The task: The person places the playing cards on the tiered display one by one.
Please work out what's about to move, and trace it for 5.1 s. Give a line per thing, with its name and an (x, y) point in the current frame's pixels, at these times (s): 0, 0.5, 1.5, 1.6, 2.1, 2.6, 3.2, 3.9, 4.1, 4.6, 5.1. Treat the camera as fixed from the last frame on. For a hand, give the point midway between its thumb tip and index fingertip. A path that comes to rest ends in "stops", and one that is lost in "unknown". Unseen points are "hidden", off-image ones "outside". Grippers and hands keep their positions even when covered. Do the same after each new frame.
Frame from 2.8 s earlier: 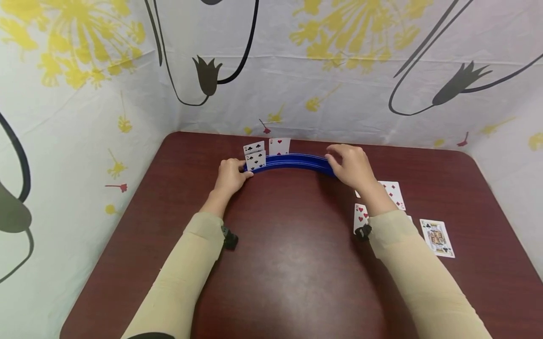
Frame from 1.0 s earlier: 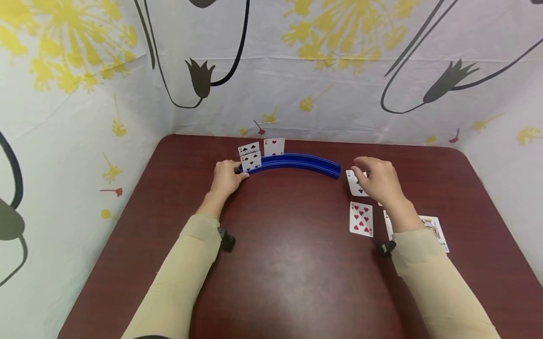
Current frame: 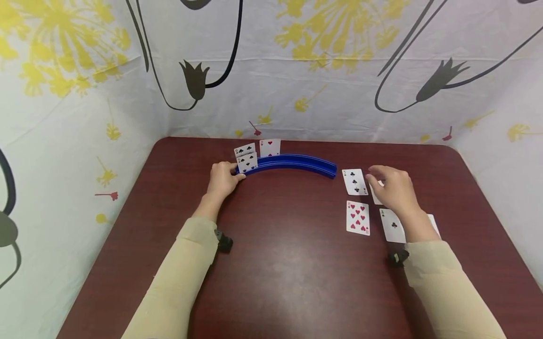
right hand: (374, 172) (387, 179) (406, 187) (408, 187) (416, 195) (421, 209) (424, 225) (429, 231) (430, 231) (434, 231) (441, 215)

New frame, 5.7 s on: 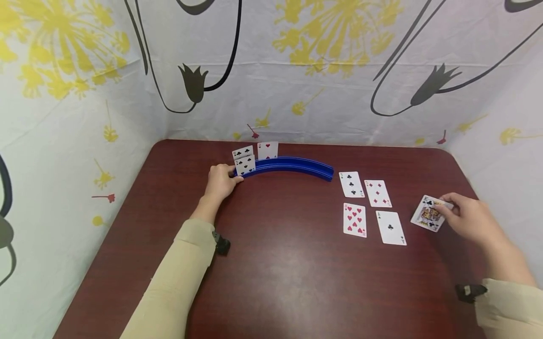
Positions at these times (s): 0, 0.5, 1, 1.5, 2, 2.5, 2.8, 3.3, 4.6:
king of clubs playing card: (431, 213) (426, 203) (417, 195) (404, 188) (393, 182) (382, 179) (380, 177) (373, 173) (350, 163)
right hand: (443, 205) (439, 197) (430, 189) (416, 182) (405, 176) (394, 174) (392, 172) (385, 167) (359, 158)

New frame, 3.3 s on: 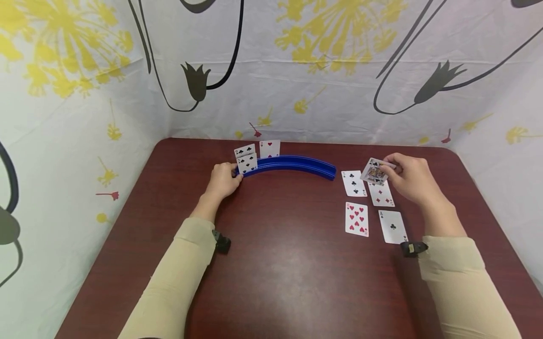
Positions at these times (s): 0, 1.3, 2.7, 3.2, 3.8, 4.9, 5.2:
king of clubs playing card: (376, 171) (352, 162) (327, 160) (318, 160) (307, 159) (292, 159) (290, 158)
right hand: (387, 166) (362, 157) (335, 154) (326, 154) (315, 154) (301, 153) (298, 153)

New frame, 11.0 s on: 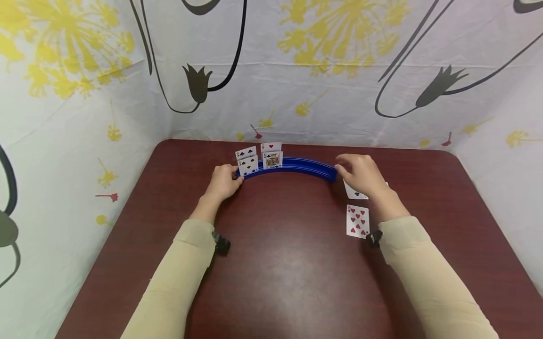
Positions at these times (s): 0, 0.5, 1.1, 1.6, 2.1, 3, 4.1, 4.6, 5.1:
five of diamonds playing card: (382, 196) (382, 196) (382, 196) (382, 196) (382, 196) (382, 196) (387, 197) (390, 193) (391, 177)
right hand: (341, 163) (351, 167) (361, 170) (368, 171) (375, 175) (386, 190) (388, 189) (394, 183) (402, 169)

